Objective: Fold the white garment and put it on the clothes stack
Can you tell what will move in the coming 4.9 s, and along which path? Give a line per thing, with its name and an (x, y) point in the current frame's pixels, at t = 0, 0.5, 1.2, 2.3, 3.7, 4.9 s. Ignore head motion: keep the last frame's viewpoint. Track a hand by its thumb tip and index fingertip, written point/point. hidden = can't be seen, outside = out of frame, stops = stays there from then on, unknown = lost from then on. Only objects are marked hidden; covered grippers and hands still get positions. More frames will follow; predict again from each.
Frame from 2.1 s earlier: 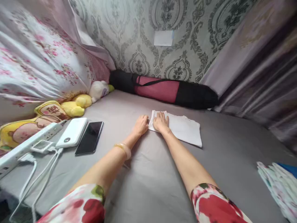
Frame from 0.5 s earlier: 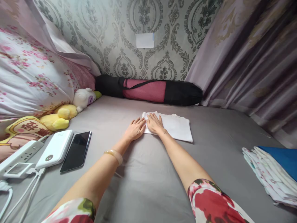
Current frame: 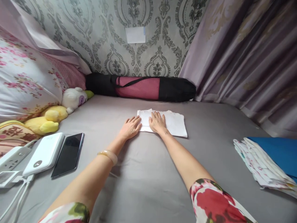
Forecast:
white garment: (161, 123) (161, 123) (161, 123) (161, 123) (160, 122) (167, 144)
left hand: (141, 125)/(141, 119) (141, 125)/(141, 119) (140, 125)/(141, 119) (141, 125)/(142, 120) (145, 113)/(144, 110) (136, 138)/(142, 138)
right hand: (150, 117)/(152, 112) (158, 119)/(159, 114) (165, 122)/(165, 116) (173, 121)/(176, 117) (177, 119)/(175, 115) (201, 146)/(190, 144)

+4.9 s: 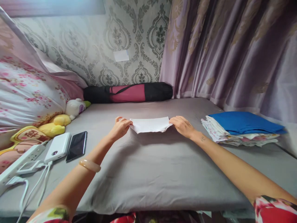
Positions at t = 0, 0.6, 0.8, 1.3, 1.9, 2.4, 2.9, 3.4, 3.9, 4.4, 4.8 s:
left hand: (128, 125)/(133, 126) (127, 136)/(132, 136) (142, 130)/(144, 129) (149, 126)/(149, 122) (149, 125)/(149, 123) (150, 129)/(149, 125) (147, 129)/(147, 126) (146, 128)/(142, 124) (142, 127)/(139, 123) (139, 123)/(138, 122) (138, 124)/(136, 122)
right hand: (174, 123)/(168, 124) (175, 133)/(170, 135) (160, 129)/(156, 127) (151, 126)/(149, 121) (151, 126)/(150, 122) (151, 128)/(150, 123) (148, 128)/(149, 123) (155, 127)/(156, 122) (158, 125)/(160, 121) (161, 123)/(163, 118) (162, 123)/(164, 119)

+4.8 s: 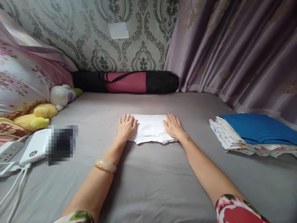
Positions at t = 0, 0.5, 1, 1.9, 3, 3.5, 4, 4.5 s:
left hand: (136, 122)/(134, 118) (129, 125)/(129, 121) (127, 126)/(129, 121) (127, 125)/(129, 123) (125, 124)/(127, 122) (120, 124)/(124, 121) (119, 124)/(123, 120) (116, 123)/(120, 119)
right hand: (165, 122)/(167, 116) (161, 122)/(163, 117) (159, 123)/(160, 118) (155, 124)/(157, 120) (139, 124)/(144, 118) (133, 127)/(137, 120) (132, 123)/(137, 116) (126, 122)/(129, 115)

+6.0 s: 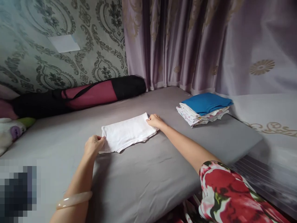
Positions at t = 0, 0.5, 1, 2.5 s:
white garment: (128, 133) (127, 133) (149, 114) (202, 103)
left hand: (105, 138)/(104, 142) (112, 134)/(105, 138) (129, 109)/(128, 108) (191, 108)/(188, 109)
right hand: (147, 120)/(149, 120) (148, 123)/(149, 125) (172, 104)/(171, 104) (219, 93)/(217, 93)

